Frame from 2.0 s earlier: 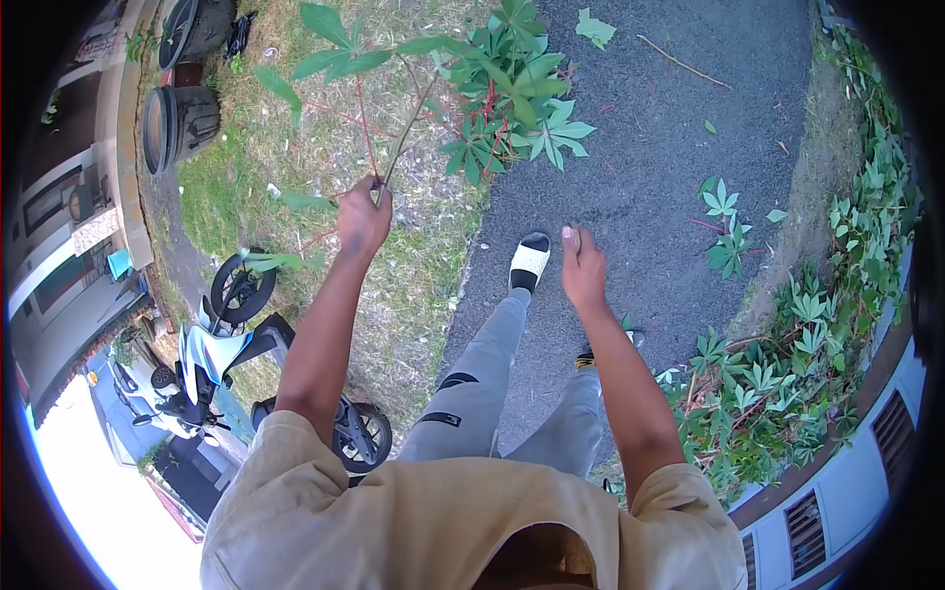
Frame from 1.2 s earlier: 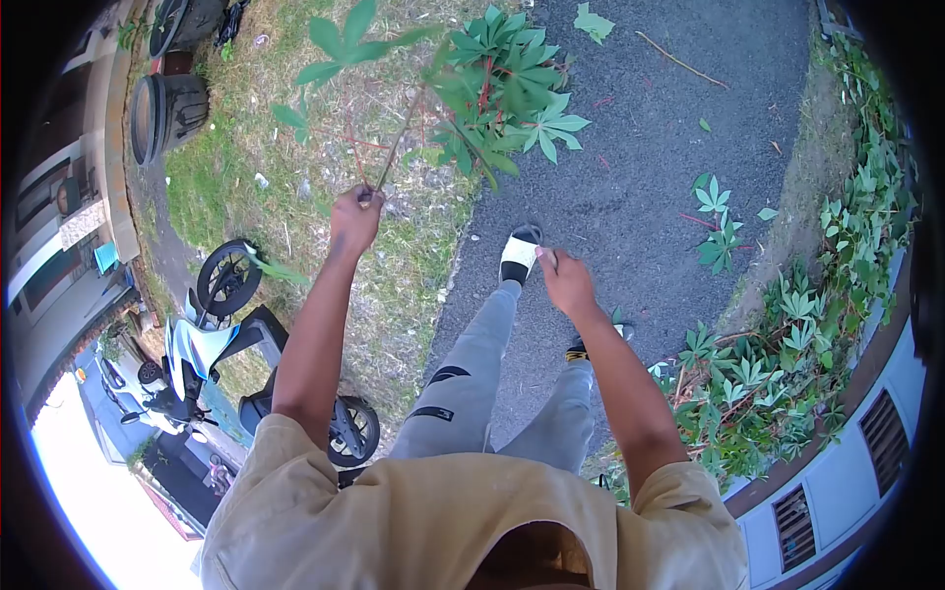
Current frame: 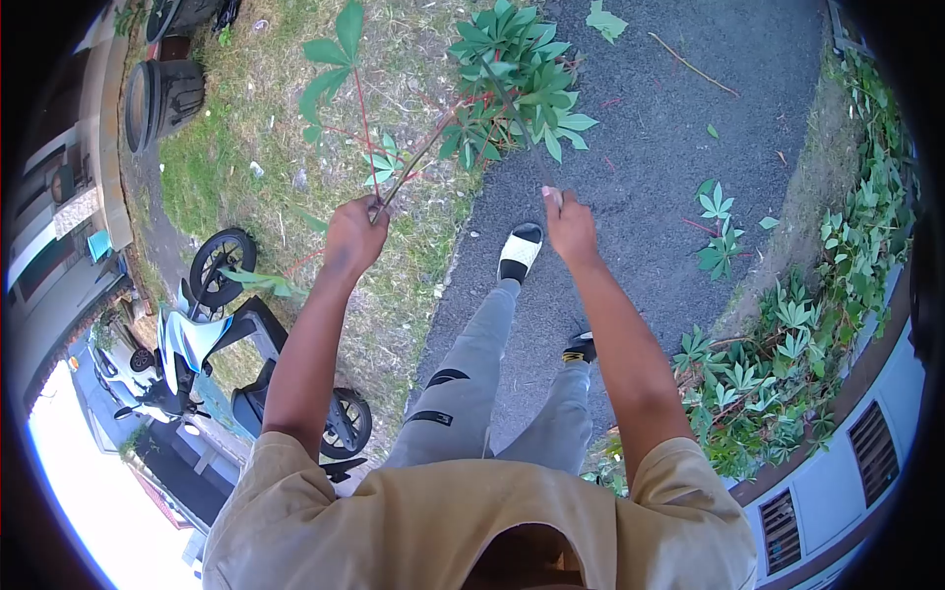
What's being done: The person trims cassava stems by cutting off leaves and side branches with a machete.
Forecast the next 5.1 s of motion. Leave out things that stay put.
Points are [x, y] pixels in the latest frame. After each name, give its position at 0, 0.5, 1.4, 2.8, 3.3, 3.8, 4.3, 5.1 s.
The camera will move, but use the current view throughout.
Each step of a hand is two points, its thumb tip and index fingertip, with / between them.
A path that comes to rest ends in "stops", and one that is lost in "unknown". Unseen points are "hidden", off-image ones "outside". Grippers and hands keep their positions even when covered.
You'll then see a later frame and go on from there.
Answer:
machete: [534, 150] [449, 142] [484, 104] [473, 146] [471, 153] [489, 158] [535, 191] [533, 285]
short cassava stem: [419, 155] [415, 161] [439, 172] [437, 187] [431, 210] [438, 223] [432, 225] [364, 164]
left hand: [388, 209]/[379, 205] [390, 211]/[382, 206] [393, 230]/[399, 247] [398, 251]/[395, 255] [395, 270]/[391, 276] [403, 275]/[398, 280] [391, 293]/[391, 301] [379, 193]/[396, 196]
right hand: [543, 195]/[556, 201] [504, 212]/[522, 214] [527, 193]/[540, 197] [516, 210]/[533, 218] [519, 225]/[538, 231] [526, 225]/[538, 229] [556, 227]/[567, 235] [531, 305]/[538, 305]

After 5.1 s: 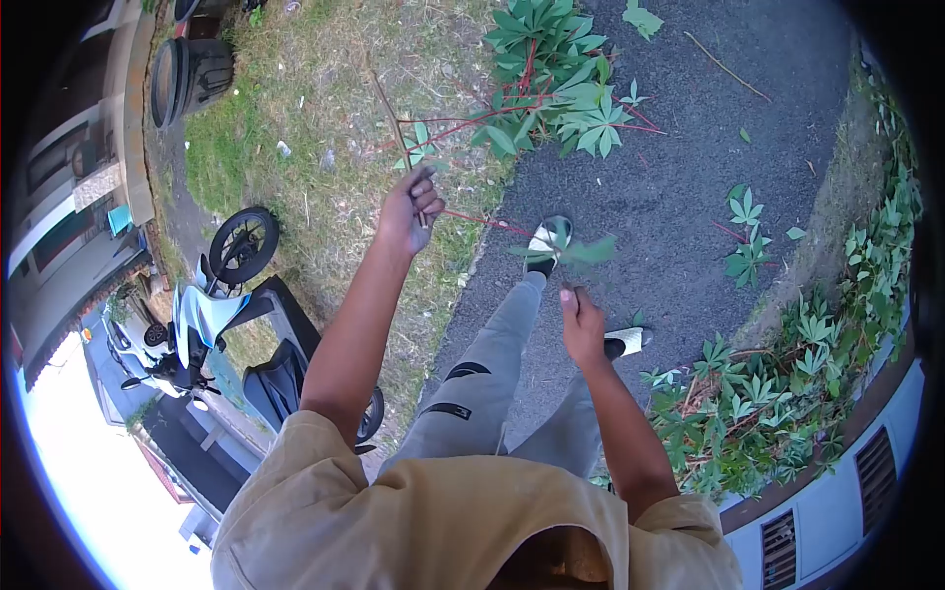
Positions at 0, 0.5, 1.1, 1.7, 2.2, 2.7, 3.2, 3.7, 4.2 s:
machete: [565, 273] [462, 164] [534, 77] [476, 189] [457, 160] [535, 163] [642, 334] [651, 397] [655, 440]
short cassava stem: [399, 136] [496, 153] [453, 133] [432, 193] [481, 164] [439, 212] [514, 263] hidden hidden
left hand: [413, 166]/[431, 170] [470, 202]/[483, 225] [424, 175]/[442, 192] [427, 204]/[429, 210] [455, 187]/[463, 186] [422, 239]/[428, 238] [530, 254]/[522, 253] [701, 491]/[705, 475] [732, 347]/[727, 334]
right hand: [563, 293]/[569, 295] [535, 244]/[553, 242] [553, 158]/[565, 164] [530, 294]/[538, 296] [525, 253]/[538, 253] [570, 255]/[577, 256] [625, 347]/[605, 363] [636, 423]/[634, 414] [648, 458]/[648, 453]

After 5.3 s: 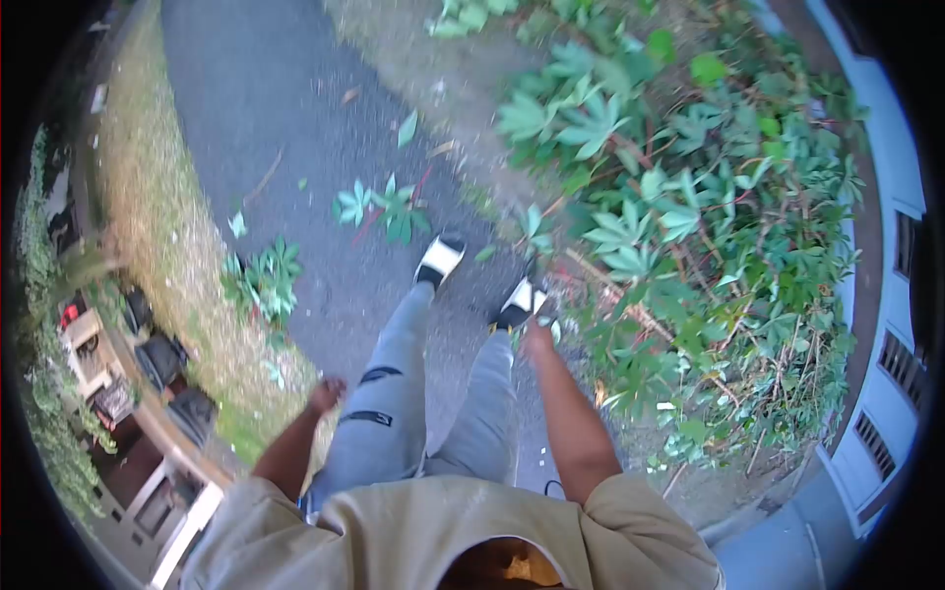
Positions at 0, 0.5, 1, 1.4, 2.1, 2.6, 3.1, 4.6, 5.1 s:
machete: [533, 292] [643, 382] [639, 403] [595, 430] [567, 292] [597, 282] [635, 325] [715, 340] [761, 341]
long green and red cassava stem: hidden hidden hidden hidden [662, 207] [717, 192] [751, 240] [742, 218] [771, 225]
left hand: [337, 381]/[342, 387] [313, 447]/[312, 441] [300, 316]/[308, 317] [345, 20]/[339, 34] [649, 163]/[652, 156] [709, 173]/[711, 169] [744, 218]/[742, 210] [734, 202]/[723, 189] [729, 205]/[716, 196]
right hand: [532, 317]/[528, 330] [645, 411]/[635, 421] [618, 442]/[598, 456] [572, 459]/[545, 461] [539, 333]/[527, 333] [568, 321]/[555, 322] [600, 363]/[584, 365] [694, 359]/[682, 369] [734, 384]/[714, 392]

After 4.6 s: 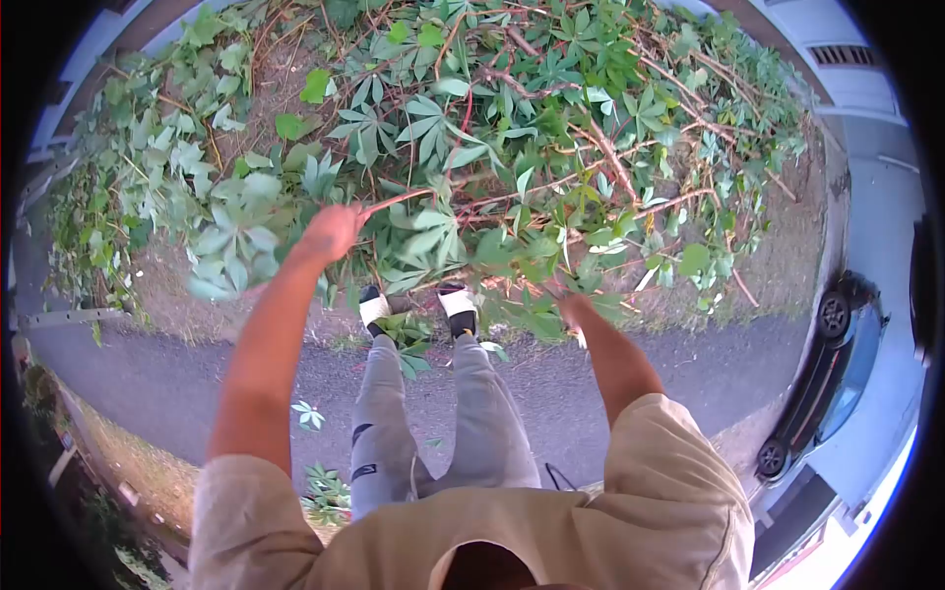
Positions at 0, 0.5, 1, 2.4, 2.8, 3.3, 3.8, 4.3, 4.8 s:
machete: [563, 243] [575, 217] [424, 233] outside outside outside outside outside outside
long green and red cassava stem: [396, 199] [365, 220] [207, 431] outside outside outside outside outside outside
left hand: [362, 218]/[350, 219] [294, 320]/[286, 326] [241, 534]/[248, 540] outside outside outside outside outside outside
right hand: [558, 287]/[564, 298] [587, 291]/[580, 315] [485, 300]/[493, 323] outside outside outside outside stops

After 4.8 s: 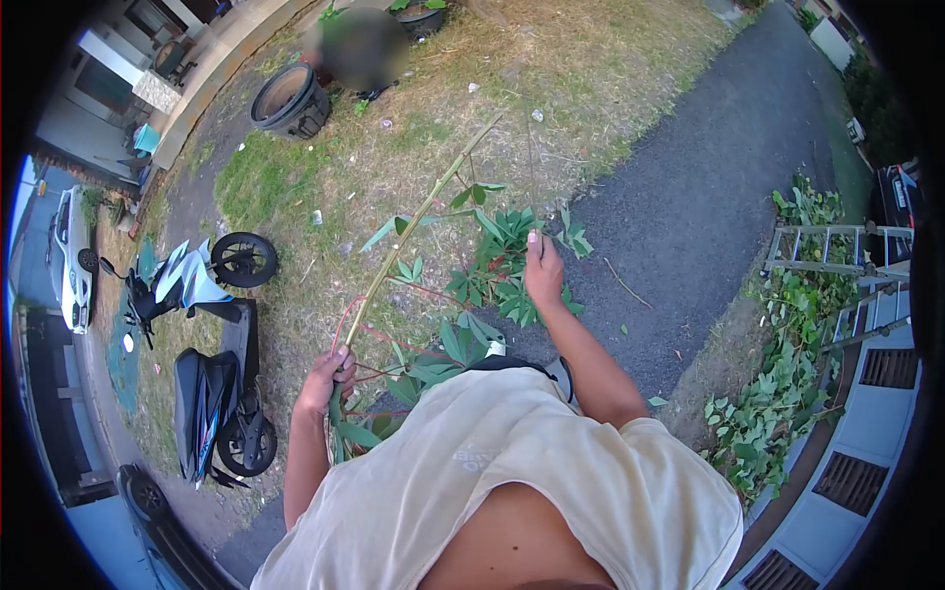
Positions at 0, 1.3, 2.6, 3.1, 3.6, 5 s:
machete: [532, 177] [510, 235] [475, 293] [539, 211] [507, 271] [524, 268]
long green and red cassava stem: [399, 248] [402, 295] [418, 309] [405, 205] [444, 167] [420, 140]
left hand: [344, 348]/[343, 368] [360, 360]/[359, 377] [392, 315]/[386, 312] [362, 257]/[359, 268] [419, 228]/[419, 252] [413, 184]/[414, 193]
right hand: [533, 238]/[533, 244] [554, 277]/[571, 285] [525, 314]/[543, 323] [576, 308]/[574, 322] [576, 319]/[599, 312] [591, 317]/[613, 310]

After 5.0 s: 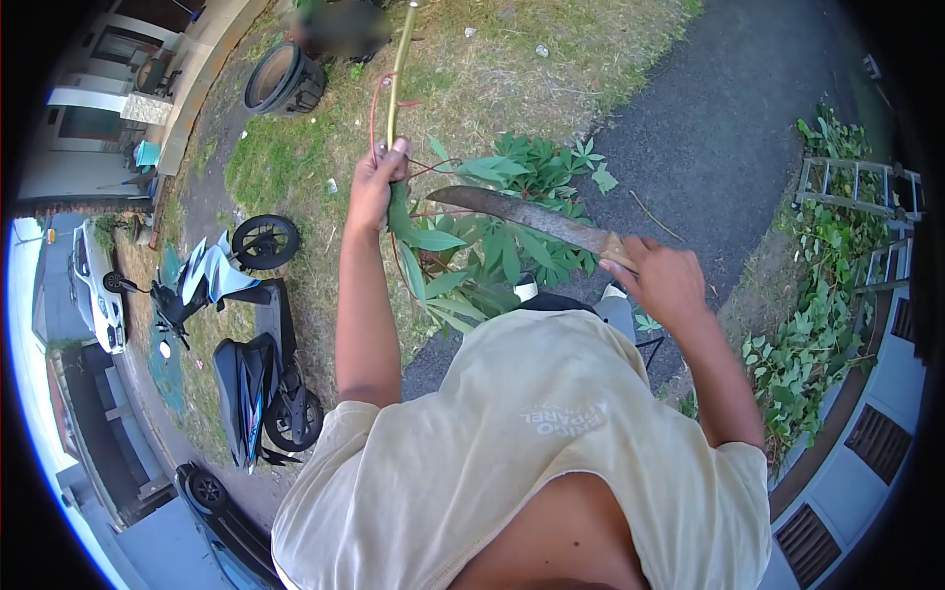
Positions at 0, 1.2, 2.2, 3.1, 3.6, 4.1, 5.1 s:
machete: [532, 217] [662, 10] [437, 143] [533, 183] [445, 207] [530, 238] [641, 479]
long green and red cassava stem: [396, 96] [668, 87] [377, 209] [315, 201] [313, 245] [307, 261] [604, 287]
left hand: [396, 143]/[401, 152] [463, 188]/[422, 140] [272, 205]/[304, 202] [161, 251]/[196, 227] [222, 277]/[293, 259] [160, 412]/[219, 375] [582, 296]/[582, 290]
right hand: [611, 266]/[635, 257] [606, 83]/[616, 95] [474, 220]/[489, 208] [541, 222]/[547, 226] [532, 247]/[545, 252] [555, 250]/[574, 266] [608, 486]/[605, 493]

